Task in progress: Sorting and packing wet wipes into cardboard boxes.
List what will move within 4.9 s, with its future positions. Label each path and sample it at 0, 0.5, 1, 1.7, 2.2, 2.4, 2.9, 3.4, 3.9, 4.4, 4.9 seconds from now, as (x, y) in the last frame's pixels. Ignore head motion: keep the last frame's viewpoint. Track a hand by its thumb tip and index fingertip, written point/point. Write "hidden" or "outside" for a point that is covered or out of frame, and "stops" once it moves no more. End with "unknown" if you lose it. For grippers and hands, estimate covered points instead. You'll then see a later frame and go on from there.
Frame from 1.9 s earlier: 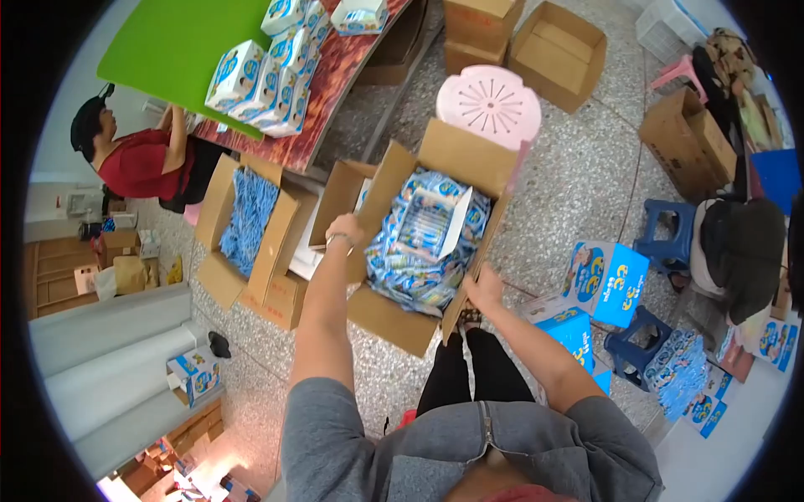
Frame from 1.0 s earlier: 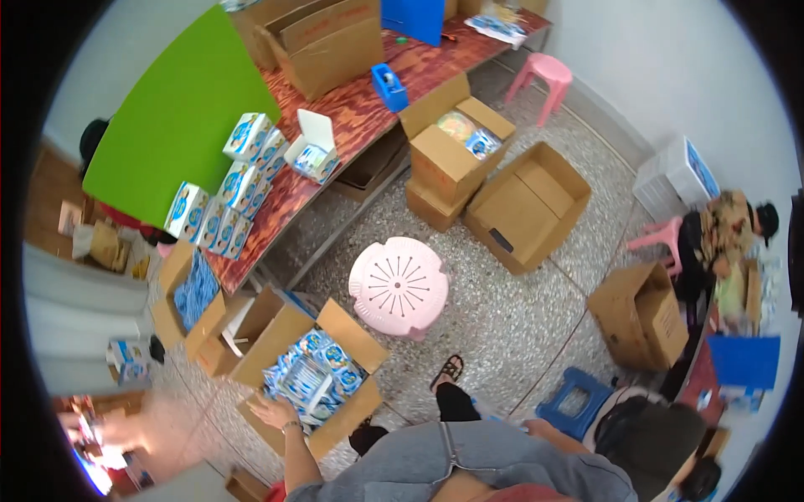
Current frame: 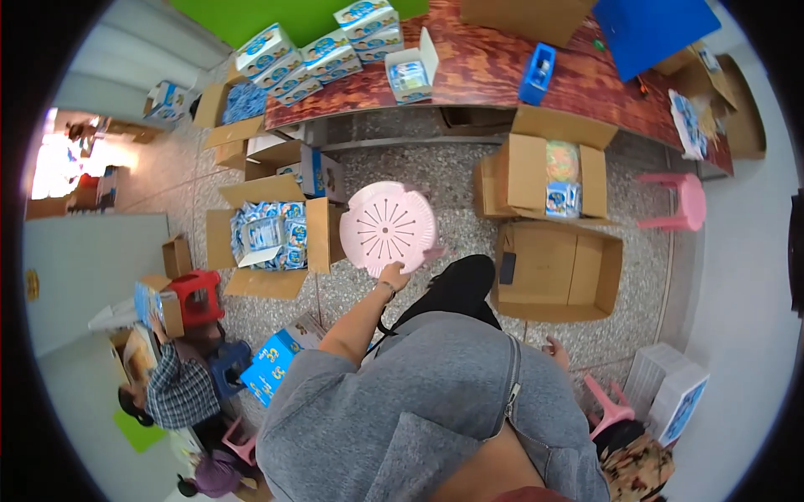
open white wipes box with raised lid: (410, 77) (410, 77) (419, 80) (464, 39) (477, 38) stops
closed white and blue wipes box: (366, 16) (366, 16) (366, 16) (374, 14) (404, 29) (420, 57) (427, 68) (430, 70) (425, 68) stops
left hand: (410, 274)/(403, 262) (402, 209)/(394, 204) (417, 91)/(411, 92) (365, 40)/(371, 11) (395, 53)/(407, 25) (413, 78)/(425, 54) (422, 96)/(429, 77) (418, 93)/(431, 80) (415, 92)/(425, 78) (421, 92)/(426, 76) (420, 93)/(429, 82)
right hand: (545, 347)/(548, 339) (540, 250)/(539, 236) (453, 109)/(474, 89) (498, 32)/(502, 39) (421, 51)/(416, 23) (435, 80)/(433, 59) (447, 90)/(438, 73) (559, 86)/(557, 95) (528, 114)/(527, 119) (426, 87)/(428, 82) (426, 89)/(434, 74)

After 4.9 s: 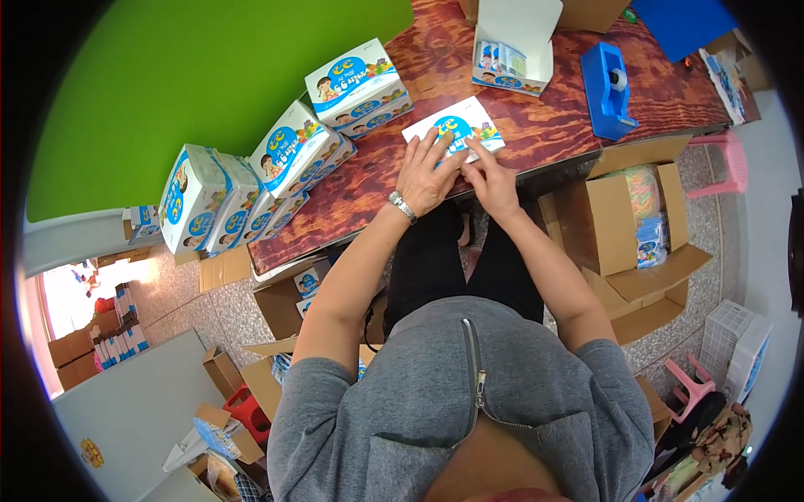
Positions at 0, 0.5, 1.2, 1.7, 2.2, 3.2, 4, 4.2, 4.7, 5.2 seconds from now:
closed white and blue wipes box: (454, 134) (422, 138) (428, 143) (428, 143) (428, 143) (428, 143) (419, 106) (419, 79) (447, 66) (447, 66)
closed white and blue wipes box: (350, 80) (350, 80) (357, 72) (359, 75) (357, 72) (423, 106) (446, 61) (442, 33) (455, 21) (455, 21)
closed white and blue wipes box: (377, 114) (377, 114) (377, 114) (377, 114) (377, 114) (377, 114) (377, 114) (377, 114) (380, 87) (401, 112)
left hand: (454, 172)/(463, 153) (415, 176)/(427, 148) (355, 100)/(350, 71) (369, 99)/(358, 73) (365, 100)/(354, 72) (427, 164)/(414, 119) (445, 83)/(412, 107) (444, 54)/(418, 82) (400, 114)/(372, 71) (409, 138)/(403, 117)
right hand: (463, 167)/(467, 139) (622, 109)/(628, 103) (616, 132)/(614, 139) (425, 95)/(420, 93) (371, 97)/(372, 80) (471, 112)/(475, 92) (538, 128)/(551, 102) (570, 132)/(578, 111) (520, 71)/(519, 67) (638, 119)/(643, 114)

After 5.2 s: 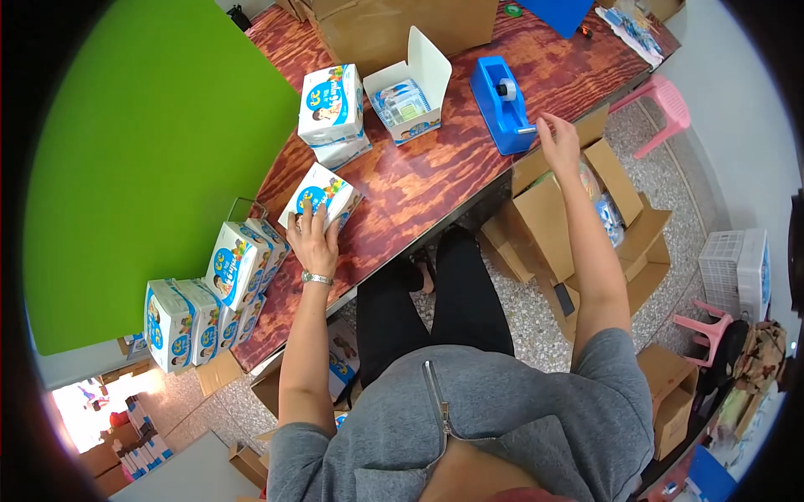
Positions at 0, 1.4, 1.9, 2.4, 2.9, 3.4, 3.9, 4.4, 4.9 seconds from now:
closed white and blue wipes box: (319, 201) (313, 205) (324, 202) (332, 204) (339, 206) stops
closed white and blue wipes box: (235, 264) (235, 264) (235, 264) (241, 245) (280, 246) (423, 200) (417, 201) (417, 202) (411, 206)
left hand: (334, 222)/(321, 205) (338, 228)/(335, 208) (348, 230)/(345, 211) (265, 285)/(231, 231) (289, 283)/(274, 233) (422, 236)/(421, 201) (416, 237)/(414, 201) (417, 236)/(412, 202) (399, 229)/(371, 205)
right hand: (542, 119)/(547, 111) (344, 217)/(336, 199) (366, 219)/(347, 182) (378, 214)/(363, 181) (538, 115)/(540, 119) (526, 148)/(527, 153) (428, 227)/(425, 224) (422, 232)/(424, 214) (439, 223)/(458, 181)

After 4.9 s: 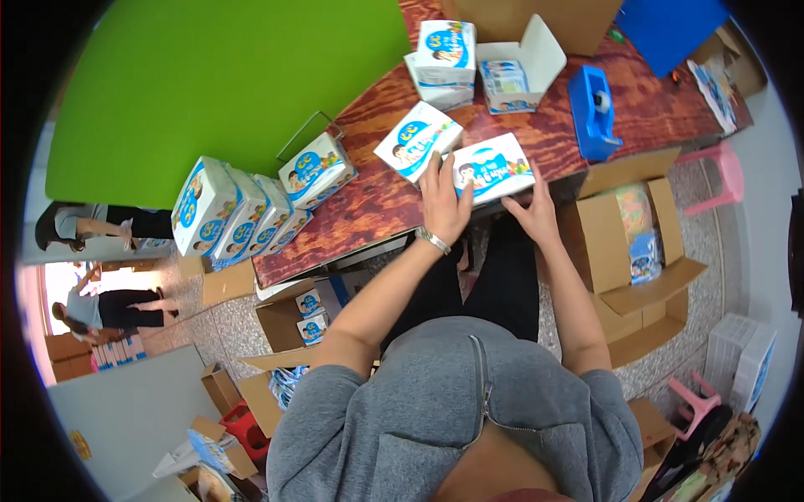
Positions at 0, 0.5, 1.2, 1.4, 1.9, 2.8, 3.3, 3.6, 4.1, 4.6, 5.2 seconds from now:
closed white and blue wipes box: (418, 142) (418, 142) (410, 144) (398, 109) (390, 126) stops
closed white and blue wipes box: (491, 168) (398, 126) (371, 114) (361, 88) (358, 107) stops
closed white and blue wipes box: (315, 171) (315, 171) (353, 206) (391, 205) (456, 170) (456, 169) (454, 169) (457, 169) (447, 175) (342, 74) (367, 78)
left hand: (471, 187)/(452, 156) (424, 178)/(380, 141) (361, 238)/(342, 176) (390, 239)/(392, 180) (463, 204)/(467, 172) (455, 204)/(462, 177) (455, 203)/(454, 177) (450, 207)/(470, 195) (441, 204)/(455, 183) (341, 101)/(310, 78) (360, 124)/(311, 102)
right hand: (506, 196)/(535, 163) (450, 146)/(459, 107) (413, 169)/(406, 129) (406, 148)/(400, 104) (613, 132)/(613, 138) (474, 201)/(469, 198) (463, 201)/(466, 182) (465, 203)/(478, 174) (476, 197)/(485, 182) (375, 81)/(383, 57) (420, 98)/(432, 69)

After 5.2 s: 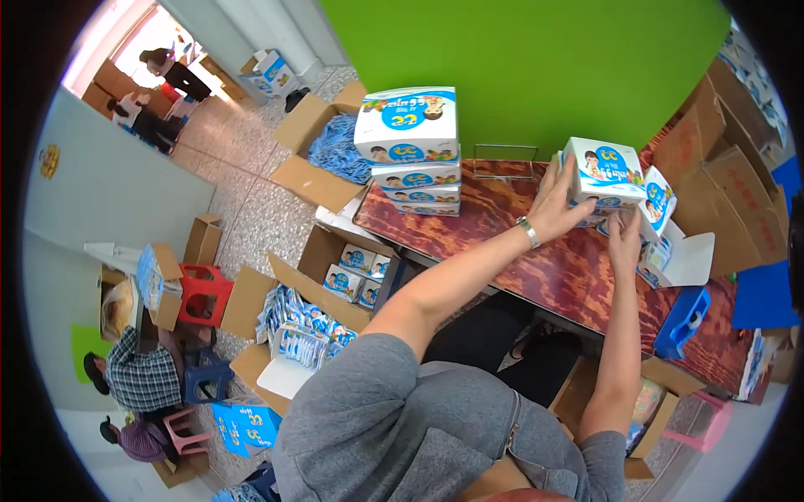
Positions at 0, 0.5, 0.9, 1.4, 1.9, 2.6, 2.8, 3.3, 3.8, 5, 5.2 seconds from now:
closed white and blue wipes box: (407, 124) (415, 127) (434, 143) (570, 274) (611, 281) (603, 272) (611, 279) (613, 278) (611, 278) (624, 150) (618, 151)
left hand: (585, 206)/(566, 149) (399, 170)/(381, 110) (418, 188)/(392, 129) (559, 315)/(575, 303) (579, 310)/(604, 290) (579, 287)/(591, 282) (588, 294)/(598, 289) (589, 294)/(600, 287) (582, 292)/(602, 293) (612, 185)/(611, 144) (572, 192)/(578, 141)
right hand: (612, 215)/(632, 202) (611, 283)/(628, 264) (555, 291)/(561, 269) (581, 280)/(580, 274) (602, 312)/(615, 262) (687, 333)/(680, 334) (656, 359)/(653, 360) (596, 300)/(598, 292) (593, 298)/(600, 292) (647, 180)/(662, 170) (643, 182)/(664, 171)

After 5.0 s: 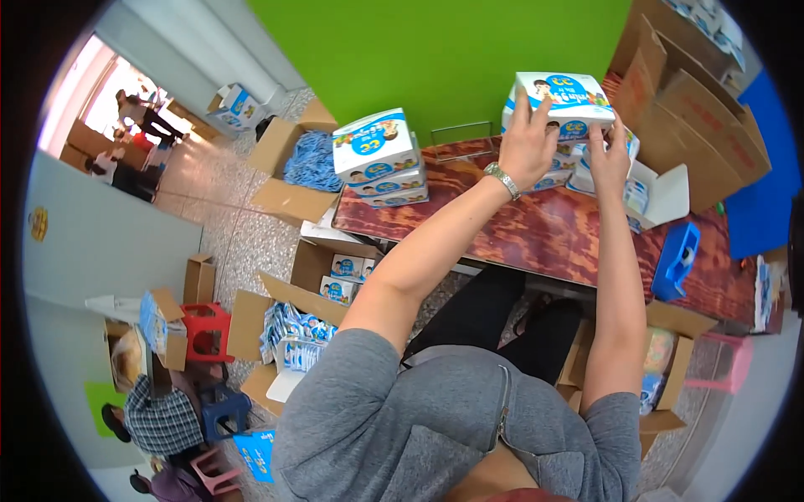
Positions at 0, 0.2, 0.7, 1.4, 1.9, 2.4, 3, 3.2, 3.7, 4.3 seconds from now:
closed white and blue wipes box: (373, 146) (373, 146) (389, 145) (554, 237) (573, 231) (570, 231) (579, 233) stops
left hand: (558, 135)/(547, 97) (520, 150)/(513, 101) (377, 176)/(358, 140) (541, 243)/(537, 221) (556, 269)/(573, 226) (550, 255)/(570, 234) (559, 256)/(576, 234) (560, 258)/(576, 235) (557, 258)/(578, 247) (562, 258)/(566, 219)
right hand: (595, 124)/(610, 112) (592, 127)/(612, 114) (447, 159)/(455, 140) (547, 275)/(567, 268) (651, 286)/(656, 279) (681, 265)/(674, 270) (584, 264)/(579, 261) (572, 255)/(571, 249) (573, 258)/(583, 246) (583, 269)/(614, 258)

